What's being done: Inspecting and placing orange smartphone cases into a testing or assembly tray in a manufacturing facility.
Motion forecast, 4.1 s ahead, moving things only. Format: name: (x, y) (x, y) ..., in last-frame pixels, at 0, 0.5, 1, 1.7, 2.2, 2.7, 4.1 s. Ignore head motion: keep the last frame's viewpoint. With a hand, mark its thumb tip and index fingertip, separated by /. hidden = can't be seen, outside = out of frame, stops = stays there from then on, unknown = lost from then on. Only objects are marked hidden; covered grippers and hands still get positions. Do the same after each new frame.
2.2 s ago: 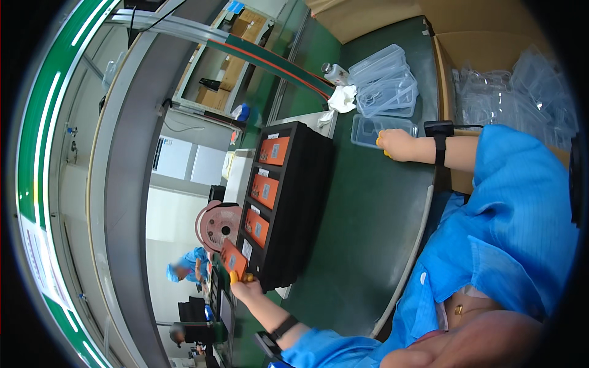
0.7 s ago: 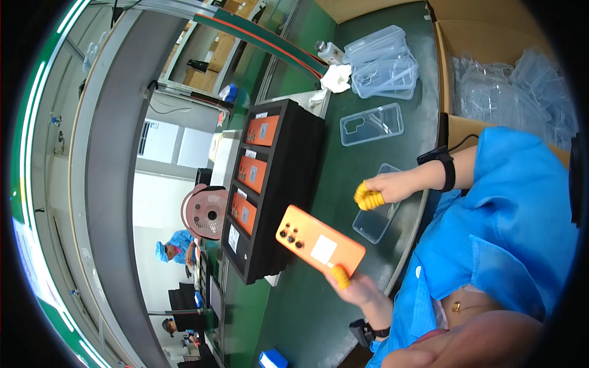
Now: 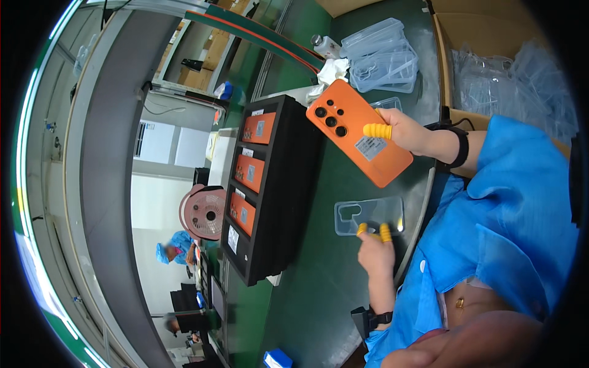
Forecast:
orange smartphone: (360, 132) (366, 234) (372, 230) (366, 230) (364, 230) (365, 223) (241, 250)
clear phone case: (369, 216) (362, 229) (372, 230) (366, 230) (364, 230) (365, 223) (241, 250)
clear phone case: (387, 105) (387, 105) (387, 105) (387, 105) (387, 105) (387, 105) (379, 144)
left hand: (380, 228)/(361, 228) (378, 248)/(347, 226) (386, 248)/(336, 237) (372, 246)/(362, 246) (367, 244)/(357, 243) (355, 241)/(349, 239) (229, 259)/(223, 269)
right hand: (365, 134)/(359, 132) (385, 224)/(382, 217) (400, 225)/(367, 202) (385, 232)/(359, 202) (380, 231)/(369, 202) (373, 229)/(365, 199) (397, 152)/(393, 148)

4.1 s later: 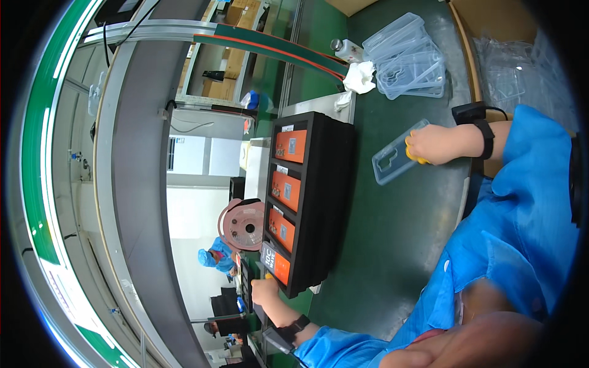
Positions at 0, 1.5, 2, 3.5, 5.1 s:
orange smartphone: (282, 230) (364, 205) (413, 220) (371, 227) (274, 226)
clear phone case: (401, 153) (417, 189) (413, 196) (371, 227) (275, 226)
left hand: (265, 273)/(260, 283) (351, 230)/(349, 217) (422, 232)/(384, 219) (414, 231)/(395, 218) (272, 222)/(266, 230)
right hand: (420, 157)/(416, 153) (370, 208)/(363, 198) (433, 209)/(424, 200) (388, 241)/(376, 212) (398, 48)/(400, 45)

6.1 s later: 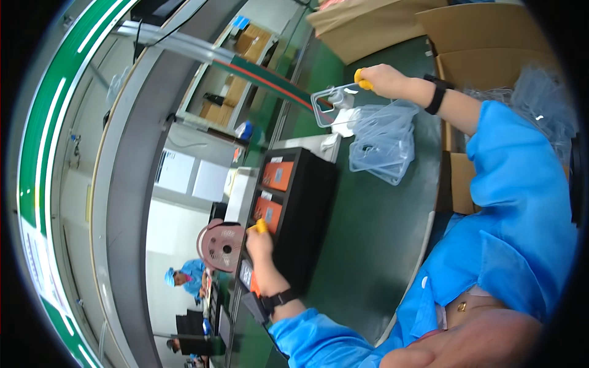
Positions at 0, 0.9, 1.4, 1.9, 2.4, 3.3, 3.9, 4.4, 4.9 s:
orange smartphone: (268, 214) (262, 218) (363, 224) (386, 238) (363, 262) (362, 268) (288, 254) (273, 206) (265, 215)
clear phone case: (341, 102) (395, 239) (387, 247) (384, 241) (361, 264) (358, 274) (280, 267) (268, 213) (261, 237)
left hand: (260, 222)/(254, 227) (249, 221)/(252, 220) (368, 254)/(347, 242) (393, 263)/(356, 246) (374, 278)/(359, 273) (362, 287)/(357, 278) (333, 263)/(335, 251) (358, 250)/(361, 244) (317, 245)/(315, 238)
right hand: (367, 89)/(363, 86) (386, 234)/(375, 217) (365, 225)/(363, 218) (401, 241)/(372, 216) (386, 272)/(356, 236) (365, 276)/(362, 258) (283, 264)/(287, 247) (268, 207)/(264, 195) (379, 166)/(367, 150)

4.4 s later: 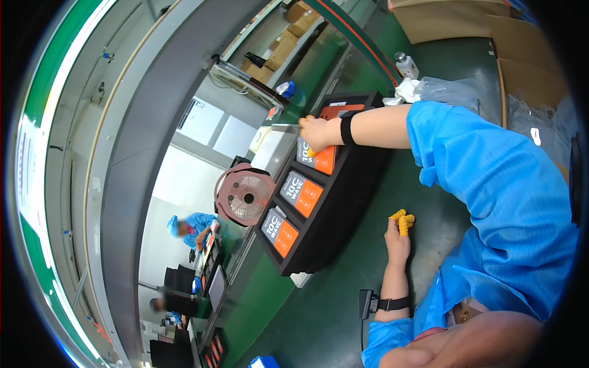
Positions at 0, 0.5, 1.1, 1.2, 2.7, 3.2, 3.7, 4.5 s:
orange smartphone: (341, 110) (341, 110) (331, 122) (330, 122) (424, 206) (422, 229) (426, 238) (327, 119)
clear phone case: hidden (442, 119) (422, 132) (420, 137) (421, 211) (420, 230) (424, 238) (327, 119)
left hand: (402, 217)/(403, 213) (370, 195)/(366, 188) (332, 127)/(321, 133) (334, 127)/(322, 134) (426, 242)/(395, 223) (417, 256)/(410, 254) (421, 263)/(405, 252) (380, 260)/(374, 257)
right hand: (311, 153)/(309, 140) (447, 120)/(438, 102) (442, 144)/(439, 140) (444, 147)/(439, 144) (436, 223)/(407, 195) (435, 252)/(412, 211) (431, 240)/(422, 219) (320, 119)/(327, 105)

